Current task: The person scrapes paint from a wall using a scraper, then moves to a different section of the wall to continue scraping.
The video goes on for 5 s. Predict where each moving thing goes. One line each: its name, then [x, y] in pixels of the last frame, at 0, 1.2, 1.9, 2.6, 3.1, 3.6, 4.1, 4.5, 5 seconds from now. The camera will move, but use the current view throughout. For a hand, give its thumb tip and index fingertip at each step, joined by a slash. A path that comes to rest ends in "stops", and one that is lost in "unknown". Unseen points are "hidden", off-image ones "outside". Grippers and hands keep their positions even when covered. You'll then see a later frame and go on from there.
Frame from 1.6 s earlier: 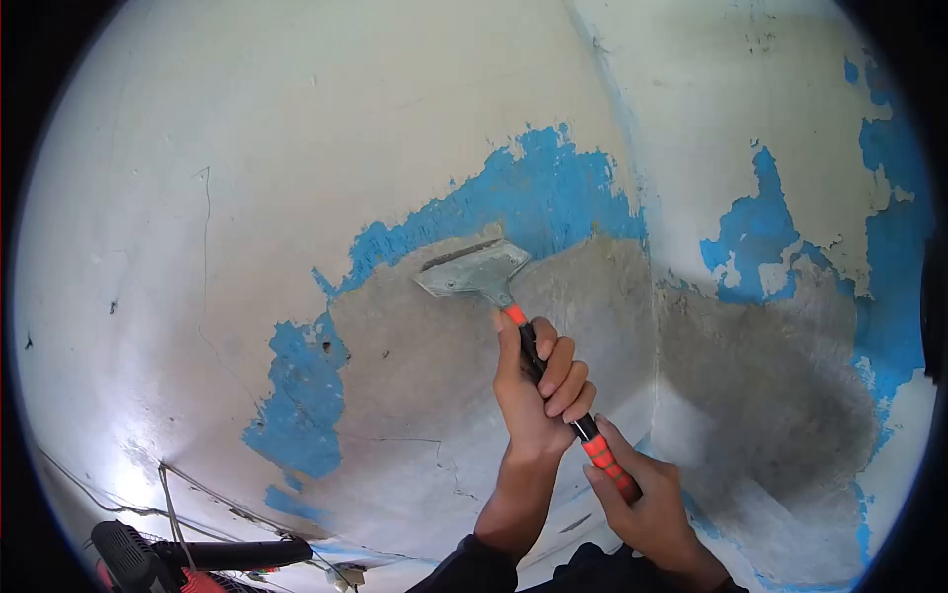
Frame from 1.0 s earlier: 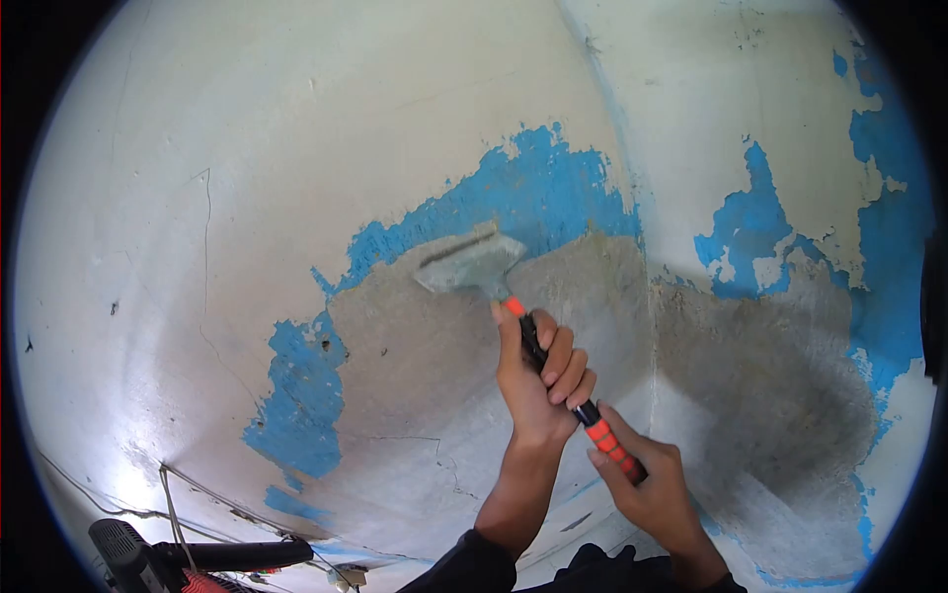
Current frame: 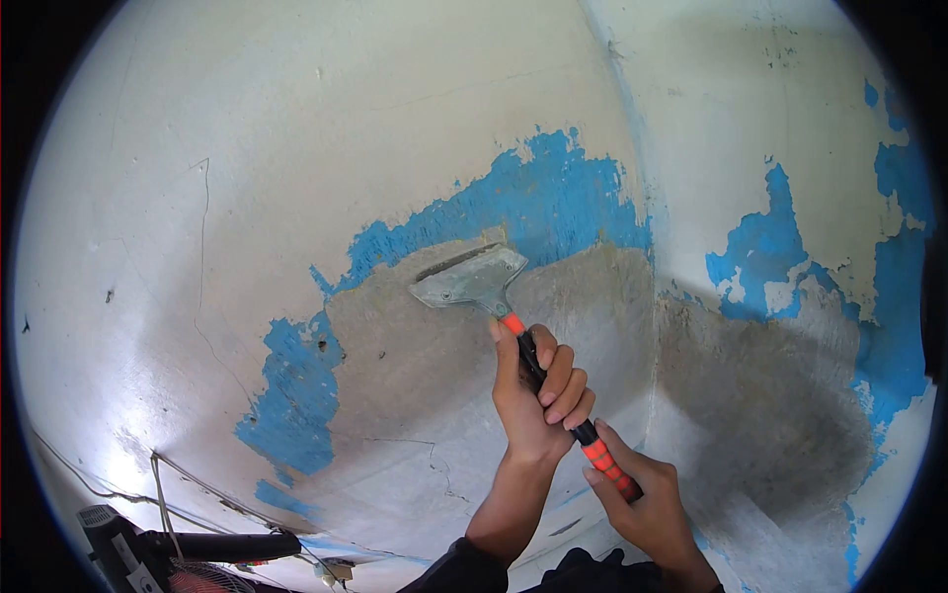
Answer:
paint scraper with orange and black handle: [512, 323] [510, 325] [541, 359] [553, 351] [544, 347] [534, 346] [539, 330] [530, 343] [532, 340]
left hand: [489, 326]/[541, 360] [485, 326]/[539, 359] [520, 358]/[564, 391] [530, 350]/[566, 382] [525, 346]/[552, 375] [513, 355]/[536, 372] [518, 338]/[541, 354] [509, 352]/[533, 368] [510, 346]/[534, 363]
right hand: [593, 477]/[604, 425] [590, 475]/[601, 422] [593, 496]/[602, 450] [595, 493]/[597, 456] [587, 494]/[570, 469] [563, 499]/[527, 532] [560, 496]/[519, 530] [557, 512]/[517, 546] [550, 507]/[510, 544]

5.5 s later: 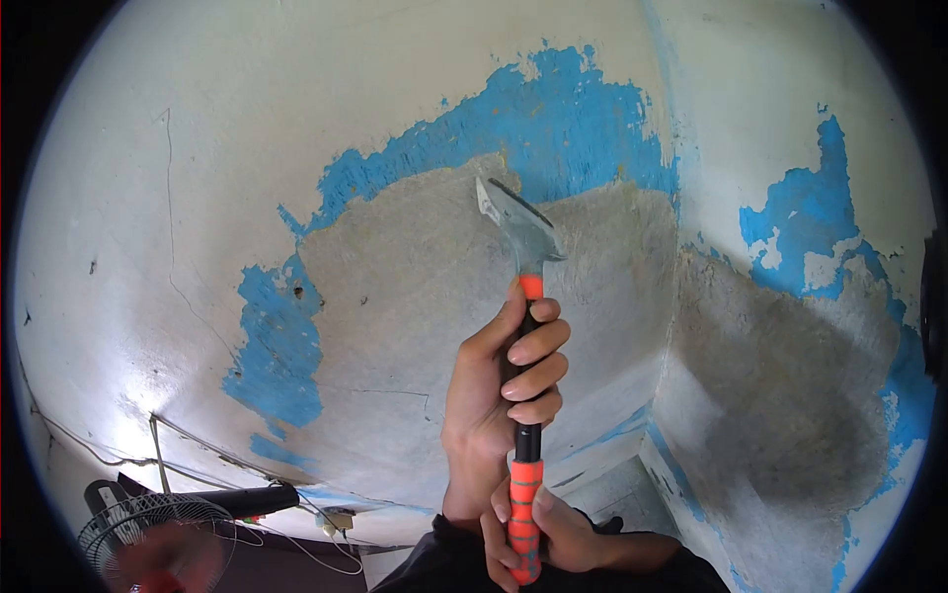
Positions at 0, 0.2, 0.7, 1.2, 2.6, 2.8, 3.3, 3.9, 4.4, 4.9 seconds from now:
paint scraper with orange and black handle: [530, 286] [520, 296] [523, 291] [527, 277] [530, 262] [523, 298] [537, 277] [544, 278] [544, 288] [552, 276]
left hand: [506, 292]/[531, 315] [503, 296]/[529, 320] [496, 301]/[524, 321] [503, 281]/[533, 303] [504, 265]/[548, 289] [502, 298]/[535, 318] [513, 280]/[544, 301] [522, 279]/[555, 299] [523, 289]/[556, 309] [527, 276]/[565, 299]
right hand: [540, 494]/[496, 523] [533, 492]/[489, 519] [530, 496]/[488, 520] [550, 476]/[505, 506] [569, 448]/[527, 471] [559, 478]/[518, 500] [554, 472]/[515, 493] [560, 468]/[516, 490] [557, 478]/[520, 498] [564, 464]/[527, 490]

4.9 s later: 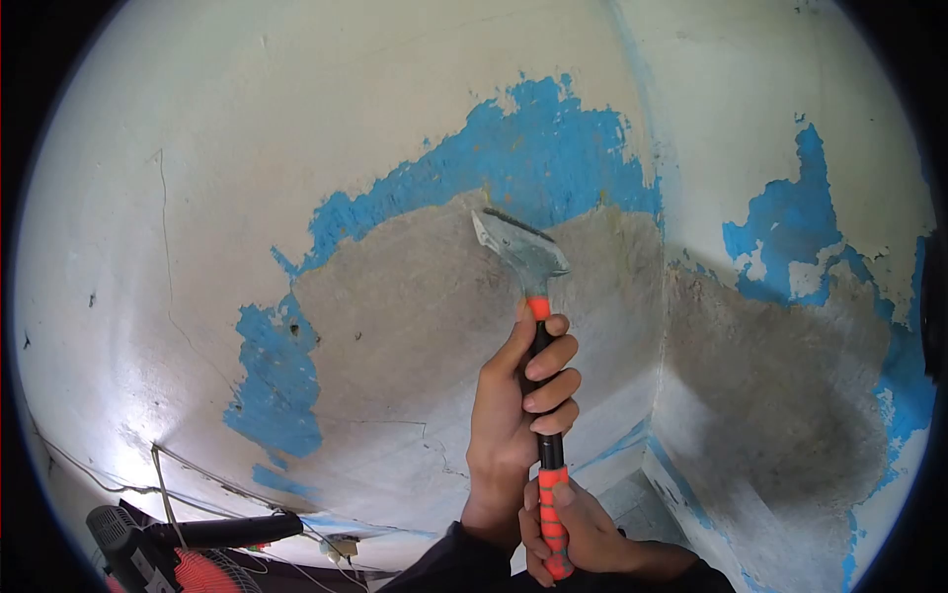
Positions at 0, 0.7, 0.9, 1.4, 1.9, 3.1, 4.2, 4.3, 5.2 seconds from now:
paint scraper with orange and black handle: [538, 307] [548, 307] [550, 328] [564, 304] [576, 309] [594, 312] [597, 275] [596, 292] [615, 270]
left hand: [514, 308]/[551, 329] [525, 307]/[562, 333] [526, 325]/[564, 348] [536, 307]/[580, 333] [550, 309]/[593, 338] [569, 308]/[613, 337] [567, 271]/[616, 305] [568, 289]/[615, 322] [578, 263]/[626, 299]
right hand: [558, 486]/[524, 511] [586, 470]/[558, 495] [592, 472]/[565, 497] [612, 437]/[584, 470] [626, 438]/[597, 470] [646, 429]/[624, 440] [653, 401]/[633, 414] [651, 415]/[631, 430] [661, 391]/[638, 411]

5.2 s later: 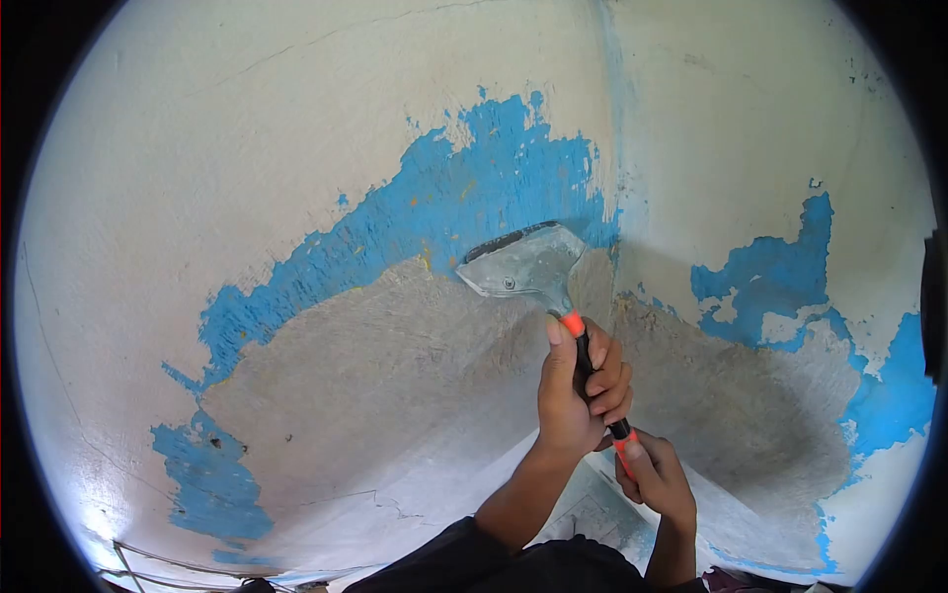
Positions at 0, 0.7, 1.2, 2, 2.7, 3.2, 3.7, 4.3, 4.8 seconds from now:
paint scraper with orange and black handle: [573, 323] [575, 366] [582, 350] [585, 343] [587, 341] [564, 357] [578, 361] [595, 333] [592, 340]
left hand: [538, 327]/[594, 365] [545, 363]/[593, 397] [551, 349]/[605, 382] [550, 343]/[606, 375] [549, 337]/[610, 372] [527, 354]/[590, 390] [554, 354]/[598, 391] [569, 328]/[615, 365] [571, 337]/[615, 375]
right hand: [628, 442]/[602, 458] [625, 461]/[602, 477] [649, 451]/[624, 470] [653, 440]/[628, 462] [665, 435]/[642, 459] [640, 459]/[623, 468] [620, 497]/[637, 458] [640, 470]/[656, 433] [645, 474]/[657, 438]

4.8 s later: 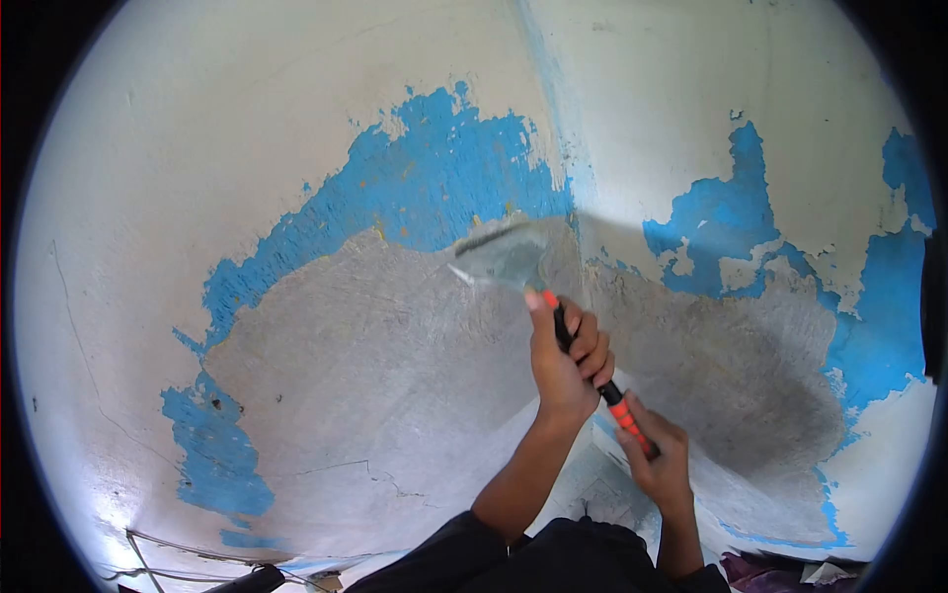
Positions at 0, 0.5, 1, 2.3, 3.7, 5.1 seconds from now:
paint scraper with orange and black handle: [550, 299] [550, 299] [560, 282] [543, 288] [538, 276] [504, 320]
left hand: [522, 294]/[571, 330] [518, 302]/[569, 332] [528, 283]/[584, 312] [562, 275]/[575, 319] [570, 265]/[563, 311] [525, 371]/[560, 356]
right hand: [622, 434]/[629, 396] [622, 416]/[630, 381] [639, 402]/[648, 362] [624, 389]/[632, 354] [622, 373]/[631, 339] [594, 450]/[605, 412]

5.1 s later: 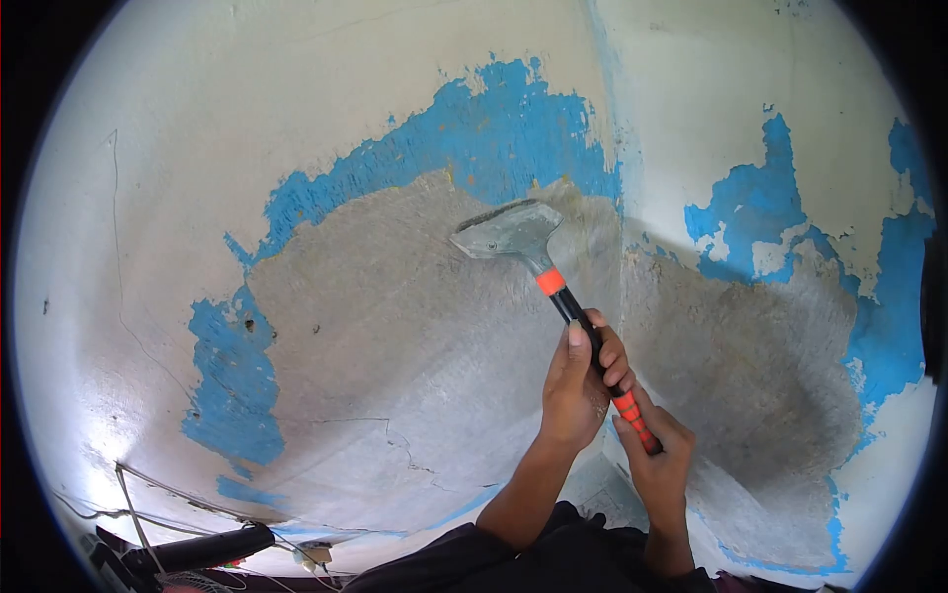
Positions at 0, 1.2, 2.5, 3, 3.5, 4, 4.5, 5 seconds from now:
paint scraper with orange and black handle: [551, 282] [559, 277] [548, 278] [545, 291] [548, 269] [540, 290] [542, 278] [531, 304]
left hand: [569, 327]/[603, 319] [577, 316]/[610, 309] [564, 320]/[594, 312] [564, 326]/[593, 315] [572, 309]/[600, 298] [564, 324]/[593, 312] [562, 316]/[594, 303] [546, 336]/[580, 331]
right hand: [623, 425]/[637, 387] [623, 424]/[642, 387] [602, 433]/[620, 398] [610, 434]/[626, 399] [616, 415]/[631, 382] [610, 428]/[623, 395] [612, 421]/[627, 387] [601, 444]/[619, 407]

